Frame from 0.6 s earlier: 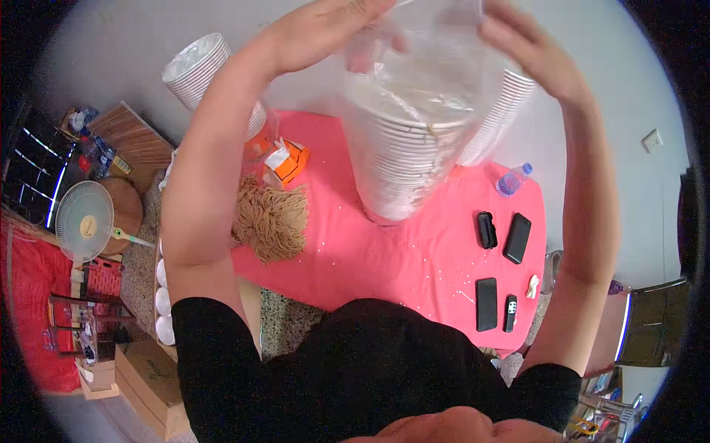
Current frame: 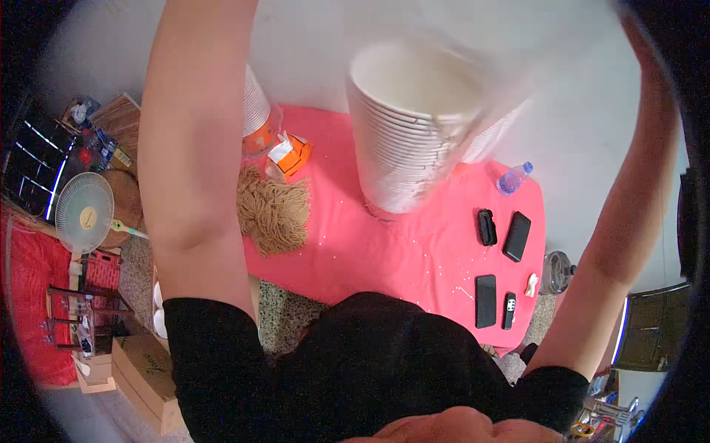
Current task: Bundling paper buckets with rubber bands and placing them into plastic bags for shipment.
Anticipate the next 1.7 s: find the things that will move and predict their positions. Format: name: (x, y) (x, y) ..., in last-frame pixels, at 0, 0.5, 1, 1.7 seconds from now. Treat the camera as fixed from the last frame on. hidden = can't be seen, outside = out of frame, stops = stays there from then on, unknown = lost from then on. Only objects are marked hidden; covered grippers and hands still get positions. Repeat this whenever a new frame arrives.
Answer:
clear plastic bag: (504, 89) (542, 106) (483, 104) (508, 135)

